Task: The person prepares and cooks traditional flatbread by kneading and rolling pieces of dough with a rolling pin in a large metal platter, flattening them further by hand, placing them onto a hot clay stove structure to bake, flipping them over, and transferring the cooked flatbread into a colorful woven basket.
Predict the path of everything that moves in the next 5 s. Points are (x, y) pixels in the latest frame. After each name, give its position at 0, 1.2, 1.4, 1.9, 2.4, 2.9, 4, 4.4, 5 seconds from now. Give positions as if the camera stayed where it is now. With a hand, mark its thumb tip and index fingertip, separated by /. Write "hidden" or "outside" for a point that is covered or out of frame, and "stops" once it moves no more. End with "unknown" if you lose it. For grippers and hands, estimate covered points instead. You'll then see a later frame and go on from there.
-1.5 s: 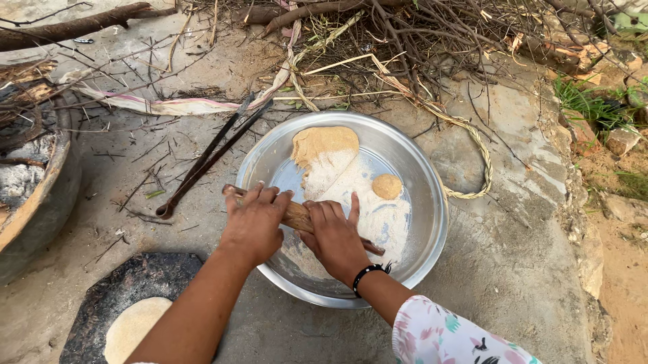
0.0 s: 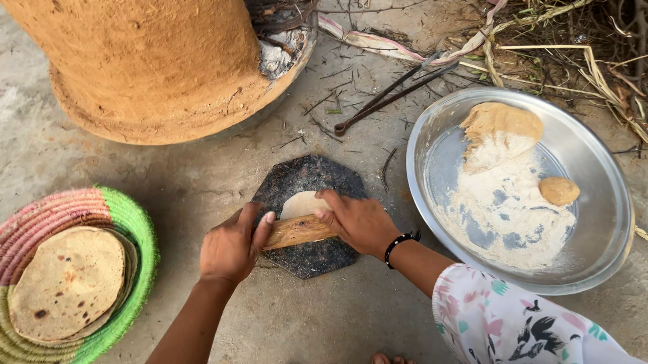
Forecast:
wooden rolling pin: (301, 230) (300, 199) (299, 203) (305, 226) (313, 196) (317, 191) (321, 229) (317, 241) (320, 236)
raw dough disc: (306, 207) (306, 207) (306, 207) (306, 207) (306, 207) (306, 207) (314, 210) (310, 210) (296, 148)
left hand: (276, 223)/(262, 213) (241, 183)/(235, 161) (240, 187)/(237, 166) (252, 207)/(245, 189) (263, 173)/(247, 152) (259, 183)/(245, 151) (300, 201)/(276, 182) (302, 204)/(296, 198) (289, 163)/(296, 155)
right hand: (321, 212)/(324, 197) (321, 149)/(327, 138) (323, 157)/(329, 147) (334, 184)/(341, 175) (344, 143)/(354, 135) (338, 142)/(346, 128) (347, 187)/(351, 176) (339, 192)/(343, 184) (344, 193)/(349, 187)

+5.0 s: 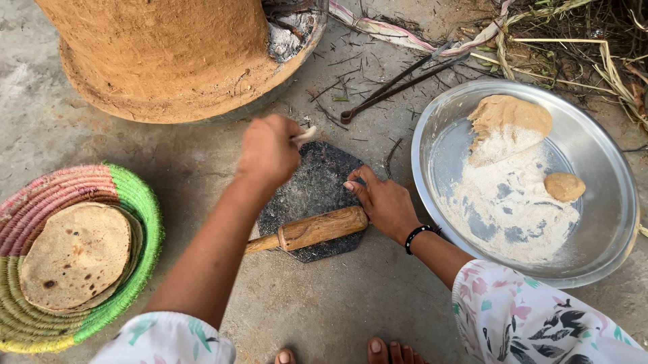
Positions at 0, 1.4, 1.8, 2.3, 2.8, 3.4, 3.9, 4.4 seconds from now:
wooden rolling pin: (323, 227) (305, 168) (307, 184) (314, 211) (315, 222) (328, 220) (315, 207) (311, 170)
raw dough disc: (302, 135) (302, 168) (302, 168) (304, 178) (301, 179) (312, 167) (313, 173) (313, 173)
left hand: (293, 151)/(301, 144) (271, 127)/(261, 138) (264, 153)/(257, 153) (284, 184)/(263, 172) (295, 178)/(289, 179) (319, 188)/(312, 182) (276, 176)/(264, 185) (268, 132)/(259, 141)
right hand: (348, 184)/(354, 178) (332, 110)/(343, 104) (329, 138)/(336, 137) (339, 174)/(347, 174) (338, 182)/(352, 187) (349, 182)/(360, 186) (342, 170)/(352, 175) (339, 119)/(348, 119)

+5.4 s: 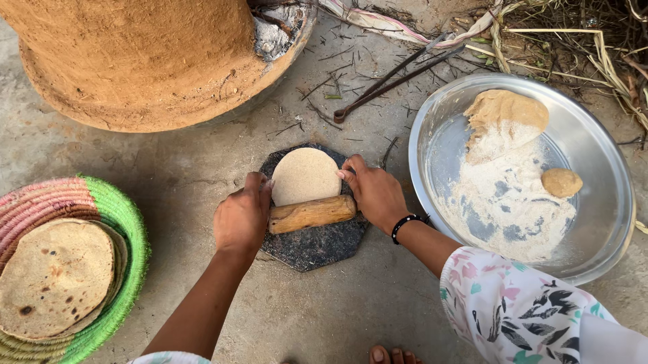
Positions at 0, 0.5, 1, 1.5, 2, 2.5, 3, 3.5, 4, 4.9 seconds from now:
wooden rolling pin: (312, 213) (325, 169) (328, 186) (332, 220) (327, 236) (329, 235) (327, 231) (304, 198) (309, 175) (320, 219)
raw dough disc: (306, 180) (306, 180) (306, 180) (308, 184) (313, 187) (316, 161) (306, 192) stops
left hand: (269, 185)/(261, 181) (280, 138)/(269, 125) (279, 162)/(267, 146) (292, 198)/(268, 174) (299, 179)/(290, 177) (314, 151)/(324, 154) (299, 208)/(293, 200) (256, 168)/(251, 162) (257, 143)/(247, 132) (285, 191)/(250, 173)
right hand: (342, 171)/(350, 171) (355, 114)/(365, 111) (355, 144)/(366, 149) (360, 183)/(366, 184) (354, 193)/(363, 198) (355, 193)/(365, 197) (355, 189)/(364, 197) (333, 149)/(343, 151) (327, 119)/(339, 120) (348, 183)/(358, 190)

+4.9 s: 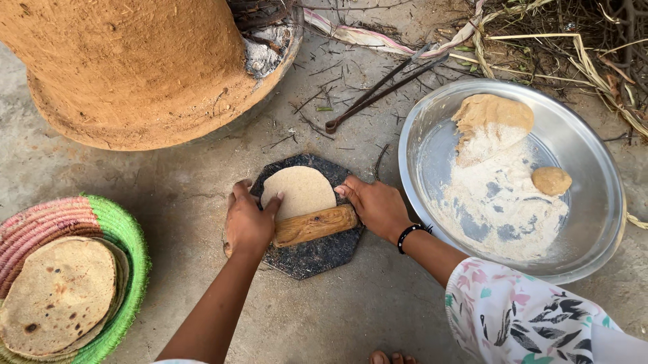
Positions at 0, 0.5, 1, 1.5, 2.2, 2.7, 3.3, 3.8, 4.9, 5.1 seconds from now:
wooden rolling pin: (315, 225) (321, 235) (319, 236) (314, 227) (297, 193) (298, 179) (306, 208) (307, 230) (284, 188) (282, 192)
raw dough disc: (300, 196) (306, 200) (276, 176) (301, 194) (295, 196) stops
left hand: (280, 199)/(246, 183) (286, 189)/(287, 189) (285, 157)/(285, 156) (288, 189)/(278, 205) (252, 157)/(244, 175) (253, 142)/(245, 159) (263, 182)/(254, 198) (261, 210)/(254, 228) (235, 149)/(227, 165) (234, 157)/(227, 174)
right hand: (340, 190)/(351, 197) (345, 195)/(356, 203) (343, 195)/(352, 206) (340, 188)/(348, 202) (319, 139)/(334, 144) (314, 124)/(329, 127) (329, 165)/(342, 169) (333, 194)/(346, 197) (304, 135)/(318, 140) (305, 142)/(319, 147)

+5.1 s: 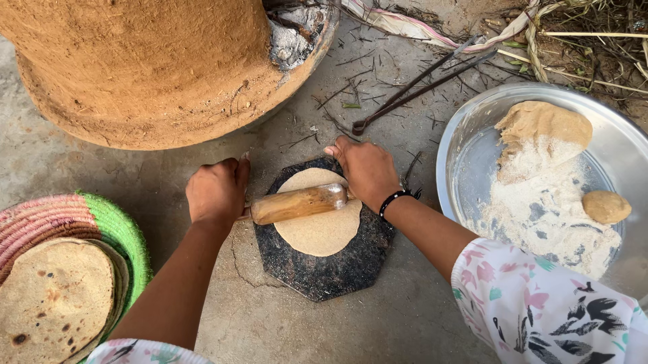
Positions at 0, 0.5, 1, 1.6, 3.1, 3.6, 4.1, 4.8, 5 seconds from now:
wooden rolling pin: (299, 203) (300, 243) (321, 252) (327, 180) (330, 253) (321, 239) (335, 245) stops
left hand: (246, 161)/(237, 179) (247, 209)/(238, 226) (271, 219)/(263, 241) (280, 140)/(268, 154) (271, 227)/(263, 221) (259, 210)/(252, 209) (142, 16)/outside outside outside
right hand: (329, 149)/(344, 154) (334, 192)/(346, 183) (362, 205)/(373, 193) (354, 114)/(368, 105) (364, 204)/(371, 195) (354, 179)/(363, 173) (282, 39)/(278, 31) outside outside

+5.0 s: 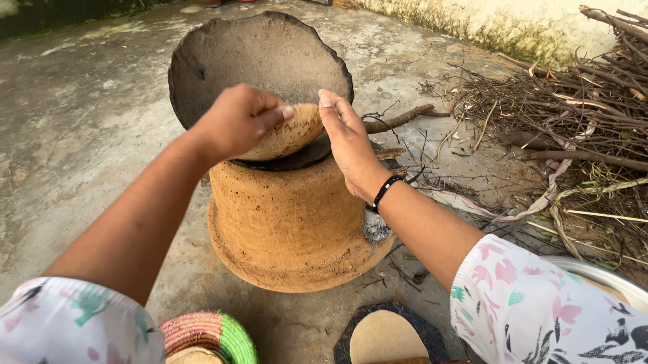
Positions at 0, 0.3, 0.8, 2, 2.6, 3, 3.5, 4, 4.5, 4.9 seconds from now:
brown-spotted flatbread: (283, 132) (269, 101) (236, 87) (284, 136) (283, 130) (283, 138) (280, 124) (267, 127) stops
left hand: (284, 117)/(272, 130) (224, 52)/(241, 66) (195, 73)/(242, 78) (308, 140)/(301, 132) (297, 149)/(270, 140) (314, 115)/(301, 105) (336, 141)/(327, 121) (336, 129)/(328, 136) (405, 186)/(411, 181) (403, 268)/(411, 265)
right hand: (326, 102)/(319, 94) (329, 88)/(311, 91) (225, 115)/(212, 78) (317, 76)/(326, 61) (317, 94)/(322, 77) (326, 83)/(333, 65) (323, 92)/(327, 72) (342, 108)/(331, 91) (428, 157)/(408, 172) (418, 239)/(404, 256)

